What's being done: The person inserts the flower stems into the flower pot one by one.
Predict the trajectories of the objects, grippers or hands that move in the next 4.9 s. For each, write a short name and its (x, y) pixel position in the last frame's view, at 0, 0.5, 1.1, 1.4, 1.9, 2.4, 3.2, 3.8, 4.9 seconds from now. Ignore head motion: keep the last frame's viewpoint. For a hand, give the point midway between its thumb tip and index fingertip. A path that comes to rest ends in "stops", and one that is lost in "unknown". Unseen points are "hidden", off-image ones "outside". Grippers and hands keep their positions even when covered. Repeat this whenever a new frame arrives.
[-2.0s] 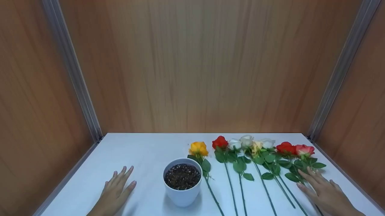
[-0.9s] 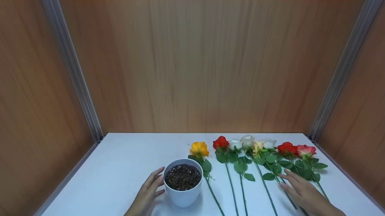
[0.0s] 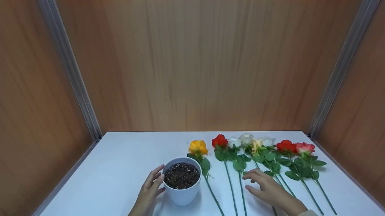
yellow rose: (203, 164) (203, 164) (203, 164) (203, 164) (203, 164) (201, 156) (200, 118) (193, 106) (187, 123)
right hand: (240, 184) (222, 189) (208, 192) (206, 191) (208, 192) (208, 184) (202, 154) (191, 147) (175, 148)

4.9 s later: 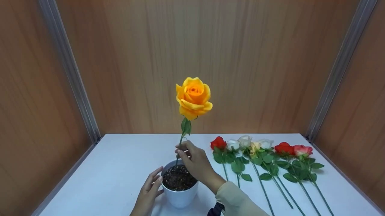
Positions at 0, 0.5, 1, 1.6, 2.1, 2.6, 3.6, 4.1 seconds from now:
yellow rose: (186, 125) (180, 128) (174, 127) (169, 125) (170, 128) (171, 126) (168, 125) (173, 128)
right hand: (173, 150) (171, 154) (170, 157) (169, 161) stops

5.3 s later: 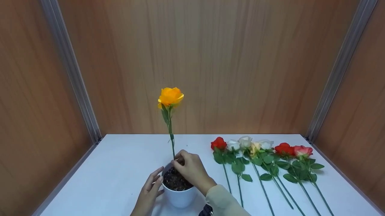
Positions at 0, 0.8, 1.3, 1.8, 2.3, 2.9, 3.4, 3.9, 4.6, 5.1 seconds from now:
red rose: (223, 162) (223, 162) (223, 162) (223, 162) (217, 162) (221, 138) (220, 117) (209, 100) (188, 108) (184, 117)
right hand: (170, 160) (191, 159) (214, 174) (225, 187) (225, 188) (224, 172) (219, 155) (202, 141) (181, 146) (179, 151)

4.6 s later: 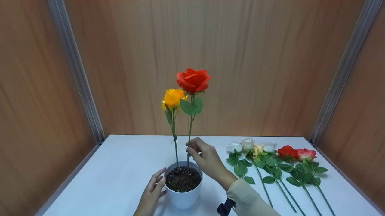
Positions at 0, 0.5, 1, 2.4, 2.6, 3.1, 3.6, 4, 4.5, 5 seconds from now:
red rose: (192, 110) (189, 118) (187, 122) (188, 126) (188, 126) (188, 126) stops
right hand: (184, 147) (182, 152) (182, 158) (181, 165) (181, 166) (180, 166) (180, 163) (183, 160) (199, 162) (216, 170)

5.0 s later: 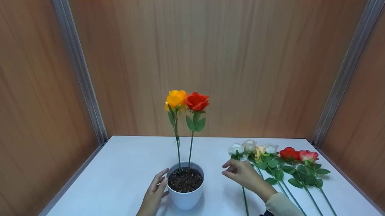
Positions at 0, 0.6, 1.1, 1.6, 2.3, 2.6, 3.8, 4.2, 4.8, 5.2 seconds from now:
white rose: (238, 157) (238, 157) (238, 157) (240, 170) (240, 154) (240, 142) (223, 102) (213, 92) (195, 102) (185, 113)
right hand: (218, 171) (236, 186) (240, 191) (240, 195) (238, 181) (236, 172) (215, 142) (204, 139) (186, 142) (177, 150)

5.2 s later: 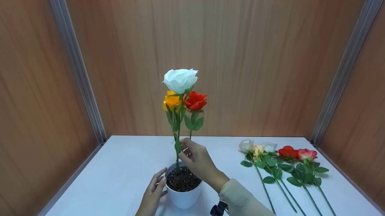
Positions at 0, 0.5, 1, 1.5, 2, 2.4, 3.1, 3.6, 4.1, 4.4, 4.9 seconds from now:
white rose: (180, 112) (174, 117) (169, 121) (166, 126) (168, 127) (171, 127) (171, 130) (166, 128) stops
right hand: (175, 149) (170, 152) (168, 156) (166, 161) (166, 164) (167, 165) (167, 168) (166, 168) (165, 168) (165, 167) (173, 165)

